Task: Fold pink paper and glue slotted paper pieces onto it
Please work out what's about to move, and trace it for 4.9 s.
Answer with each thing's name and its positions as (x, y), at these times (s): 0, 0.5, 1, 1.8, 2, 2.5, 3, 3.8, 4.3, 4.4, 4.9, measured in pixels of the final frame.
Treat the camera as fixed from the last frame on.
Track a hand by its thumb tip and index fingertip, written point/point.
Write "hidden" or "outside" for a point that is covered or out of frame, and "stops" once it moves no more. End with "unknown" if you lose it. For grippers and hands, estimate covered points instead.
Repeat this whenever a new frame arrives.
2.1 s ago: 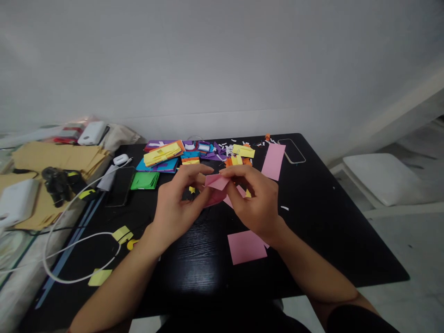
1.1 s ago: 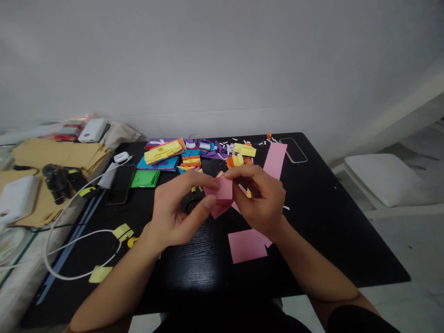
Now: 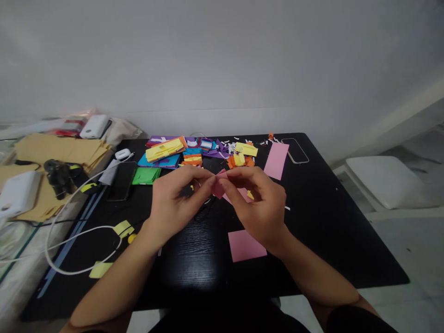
small folded pink paper: (220, 183) (221, 185) (226, 184) (230, 182) (231, 183) (228, 191) (227, 191) (228, 193) (227, 194) stops
left hand: (214, 179)/(215, 183) (215, 179)/(218, 183) (213, 177)/(215, 179) (214, 181)/(212, 173) (217, 192)/(219, 177) (216, 181)/(217, 175) (216, 183)/(219, 178) (213, 180)/(214, 177) (214, 183)/(218, 179) (214, 184)/(217, 180) (216, 191)/(228, 191)
right hand: (223, 182)/(225, 177) (223, 181)/(225, 175) (221, 185)/(217, 179) (226, 180)/(220, 174) (225, 178)/(224, 168) (223, 180)/(230, 169) (226, 180)/(224, 169) (220, 175)/(219, 176) (225, 181)/(220, 177) (225, 182)/(222, 176) (223, 181)/(224, 176)

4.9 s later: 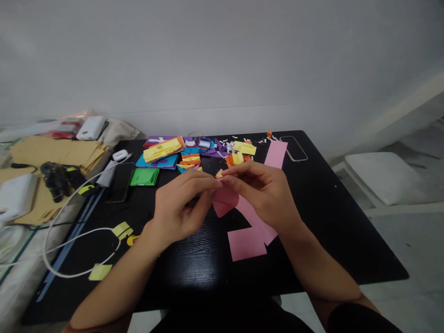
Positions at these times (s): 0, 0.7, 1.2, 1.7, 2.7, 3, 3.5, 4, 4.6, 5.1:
small folded pink paper: (225, 197) (221, 198) (220, 197) (220, 197) (216, 193) (220, 198) (216, 185) (218, 181) (217, 173) (220, 177)
left hand: (213, 191)/(225, 190) (216, 184)/(217, 178) (218, 184)/(219, 182) (215, 181)/(217, 184) (207, 177)/(209, 181) (212, 177)/(213, 185) (208, 171)/(209, 176) (204, 172)/(202, 178) (203, 173)/(203, 165) (204, 179)/(214, 174)
right hand: (219, 181)/(221, 176) (219, 182)/(218, 176) (217, 182)/(217, 176) (219, 180)/(219, 178) (219, 178)/(217, 177) (219, 179)/(217, 181) (217, 190)/(216, 184) (225, 179)/(224, 165) (228, 173)/(228, 169) (236, 171)/(228, 170)

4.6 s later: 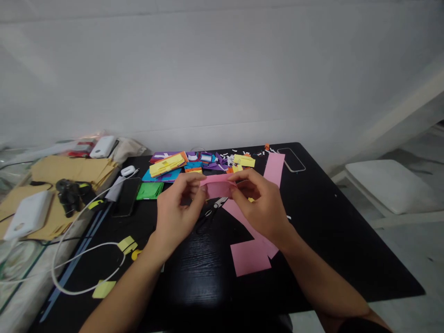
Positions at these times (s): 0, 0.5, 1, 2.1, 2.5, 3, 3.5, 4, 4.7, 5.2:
small folded pink paper: (218, 187) (221, 191) (218, 189) (216, 192) (216, 192) (220, 191) (223, 187) (218, 189) (217, 192) (218, 198)
left hand: (206, 187)/(205, 180) (206, 192)/(215, 188) (210, 193)/(203, 177) (213, 190)/(215, 194) (212, 189)/(213, 192) (212, 190)/(212, 193) (206, 184)/(205, 188) (206, 186)/(207, 192) (211, 189)/(210, 191) (212, 188)/(213, 188)
right hand: (228, 187)/(228, 183) (235, 185)/(227, 184) (225, 187)/(237, 179) (222, 190)/(223, 187) (226, 190)/(225, 187) (222, 188)/(223, 188) (224, 184)/(229, 187) (223, 185)/(228, 187) (222, 189)/(223, 189) (222, 200)/(223, 193)

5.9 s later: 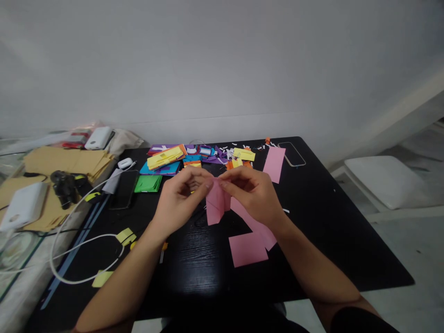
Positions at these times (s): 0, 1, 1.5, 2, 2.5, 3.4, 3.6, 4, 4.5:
small folded pink paper: (217, 199) (216, 196) (216, 176) (219, 194) (218, 200) (219, 197) (220, 198) (219, 196) (217, 195)
left hand: (212, 183)/(212, 181) (216, 186)/(216, 189) (208, 175)/(208, 177) (214, 185)/(217, 186) stops
right hand: (218, 183)/(217, 180) (215, 190)/(216, 185) (219, 184)/(226, 167) (215, 185)/(218, 181) (220, 184)/(219, 183) (214, 191)/(220, 181) (217, 187)/(219, 182) (223, 181)/(223, 178) (219, 181)/(220, 176)

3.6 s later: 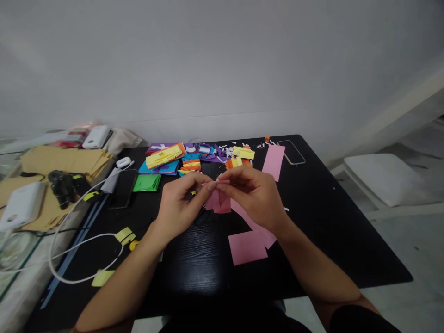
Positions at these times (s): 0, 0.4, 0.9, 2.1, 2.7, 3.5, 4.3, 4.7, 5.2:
small folded pink paper: (219, 197) (218, 195) (215, 194) (220, 173) (216, 176) (215, 187) (209, 181) (205, 182) (210, 176)
left hand: (215, 185)/(214, 188) (214, 185)/(214, 188) (215, 181)/(213, 186) (215, 180)/(212, 183) (207, 180)/(200, 189) (210, 183)/(204, 193) (217, 183)/(206, 178) (214, 180)/(200, 166) (209, 174)/(204, 187)
right hand: (215, 186)/(218, 181) (221, 180)/(221, 177) (218, 179)/(219, 175) (228, 166)/(229, 168) (224, 173)/(229, 177) (213, 187)/(219, 186) (210, 188)/(214, 181) (209, 190)/(214, 182) (213, 181)/(220, 171)

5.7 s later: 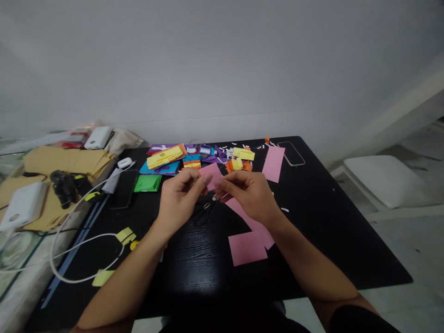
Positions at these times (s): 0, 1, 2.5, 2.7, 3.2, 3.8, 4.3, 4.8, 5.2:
left hand: (211, 176)/(205, 188) (209, 177)/(202, 190) (212, 180)/(206, 179) (209, 180)/(207, 178) (204, 184)/(207, 170) (209, 181)/(207, 173) (215, 184)/(200, 164) (220, 184)/(216, 178) (209, 175)/(201, 165)
right hand: (213, 182)/(216, 186) (215, 184)/(219, 182) (222, 178)/(225, 170) (225, 175)/(227, 173) (234, 177)/(228, 175) (221, 180)/(220, 174) (219, 183)/(217, 180) (222, 181)/(219, 178) (224, 179)/(222, 178)

